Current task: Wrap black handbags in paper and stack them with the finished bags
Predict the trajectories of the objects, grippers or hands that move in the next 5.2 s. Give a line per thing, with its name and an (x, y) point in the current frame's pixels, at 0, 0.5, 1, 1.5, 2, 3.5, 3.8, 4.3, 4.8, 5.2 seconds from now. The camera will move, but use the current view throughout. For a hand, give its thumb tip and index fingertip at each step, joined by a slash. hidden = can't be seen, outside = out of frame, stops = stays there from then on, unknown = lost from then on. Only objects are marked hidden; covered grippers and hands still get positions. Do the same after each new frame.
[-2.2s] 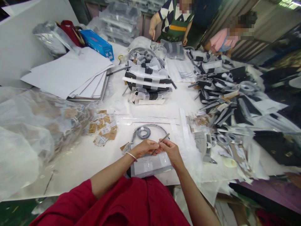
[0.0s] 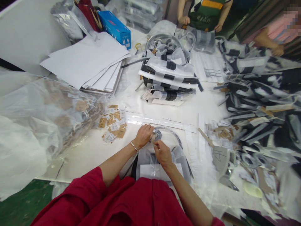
narrow white paper strip: (153, 138) (160, 138) (155, 133) (154, 134) (153, 134) (155, 134) (154, 135) (152, 139) (153, 137) (153, 135)
left hand: (151, 132)/(153, 130) (152, 133)/(154, 130) (152, 133)/(154, 131) (152, 130)/(153, 130) (153, 127)/(154, 124) (154, 132)/(155, 134) (154, 133)/(154, 133) (152, 140)/(152, 139) (152, 136)/(151, 135) (152, 136)/(153, 134)
right hand: (156, 146)/(154, 146) (159, 138)/(160, 139) (156, 138)/(154, 139) (156, 137)/(153, 137) (156, 137)/(153, 136) (154, 135)/(156, 134) (154, 134)/(155, 137) (153, 139)/(153, 138) (154, 134)/(152, 135) (157, 138)/(152, 136)

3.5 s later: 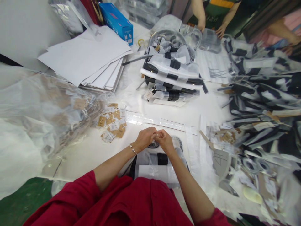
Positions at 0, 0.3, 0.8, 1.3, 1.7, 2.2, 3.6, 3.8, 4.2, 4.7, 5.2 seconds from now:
black handbag wrapped in white paper, with coiled strap: (157, 167) (157, 167) (157, 167) (156, 168) (157, 168) (159, 168) (162, 172) (163, 174) (161, 177) (158, 175) (158, 175)
narrow white paper strip: (156, 135) (154, 137) (152, 141) (153, 138) (153, 137) (153, 133) (152, 132) (155, 134) (156, 139) (156, 139) (158, 134)
left hand: (154, 134)/(155, 136) (155, 135)/(154, 134) (152, 141)/(152, 140) (153, 137)/(152, 136) (153, 137)/(153, 136) (152, 133)/(151, 132) (152, 133)/(152, 133) (155, 136)/(153, 134) (156, 142)/(154, 137) (156, 141)/(154, 136) (158, 140)/(157, 137)
right hand: (154, 136)/(156, 135) (154, 135)/(155, 138) (153, 140)/(153, 139) (154, 136)/(152, 136) (157, 140)/(152, 138) (176, 153)/(172, 147) unknown

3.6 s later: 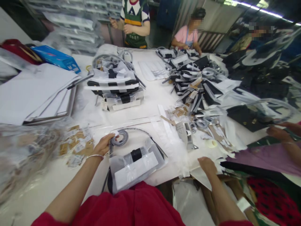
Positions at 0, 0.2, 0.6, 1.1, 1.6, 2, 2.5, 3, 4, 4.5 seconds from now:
black handbag wrapped in white paper, with coiled strap: (136, 163) (135, 163) (131, 166) (128, 165) (126, 164) (134, 159) (141, 161) (136, 162) (116, 79) (122, 77)
narrow white paper strip: (117, 134) (118, 134) (119, 137) (119, 136) (122, 133) (124, 132) (123, 131) hidden hidden hidden
left hand: (116, 135)/(116, 134) (118, 135)/(117, 135) (118, 138)/(117, 136) (118, 138)/(118, 136) (119, 136)/(119, 135) (118, 135)/(113, 130) (111, 145)/(108, 140) (125, 134)/(125, 130) (92, 59)/(88, 43) (98, 81)/(94, 67)

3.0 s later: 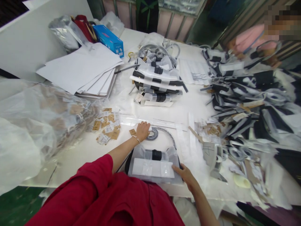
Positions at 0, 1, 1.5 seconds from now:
black handbag wrapped in white paper, with coiled strap: (154, 163) (171, 78) (169, 74)
left hand: (149, 131)/(150, 127) (163, 52)/(167, 33) (146, 73)/(148, 58)
right hand: (173, 166)/(174, 165) (188, 84)/(187, 86) (190, 89)/(191, 88)

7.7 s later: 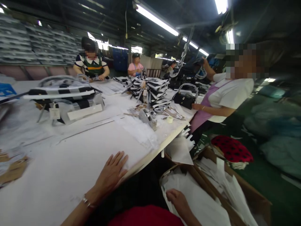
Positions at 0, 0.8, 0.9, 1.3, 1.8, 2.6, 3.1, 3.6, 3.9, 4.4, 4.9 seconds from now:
black handbag with gold buckle: hidden (105, 128) (105, 128) (105, 128) (99, 129) (73, 175) (73, 175) (61, 170) (68, 173) (74, 173) (77, 176)
left hand: (126, 169)/(128, 157) (127, 174)/(128, 158) (125, 165)/(125, 161) (112, 158)/(116, 158) (98, 190)/(104, 181) outside (101, 190)/(103, 173) (90, 157)/(93, 162) (85, 181)/(87, 171) (84, 177)/(81, 163) (69, 195)/(73, 186)
right hand: (168, 193)/(169, 197) (127, 149)/(129, 152) (126, 147)/(129, 150) (117, 132)/(122, 130) (107, 120)/(107, 121) (87, 144)/(91, 144) (129, 156)/(130, 155) (130, 165)/(129, 161) (108, 162)/(109, 149) (85, 153)/(93, 138) (87, 150)/(92, 151)

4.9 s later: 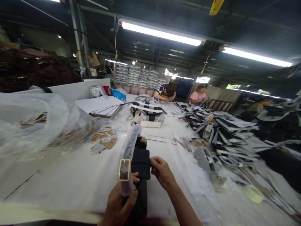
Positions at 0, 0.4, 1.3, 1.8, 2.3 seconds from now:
black handbag with gold buckle: (136, 176) (136, 177) (138, 167) (138, 167) (140, 165)
left hand: (133, 191)/(137, 185) (135, 197)/(133, 177) (131, 195)/(126, 168) (130, 195)/(128, 169) (131, 188)/(131, 169)
right hand: (150, 160)/(151, 162) (145, 170)/(145, 171) (147, 175)/(144, 171) (147, 176)/(145, 172) (146, 179)/(145, 176)

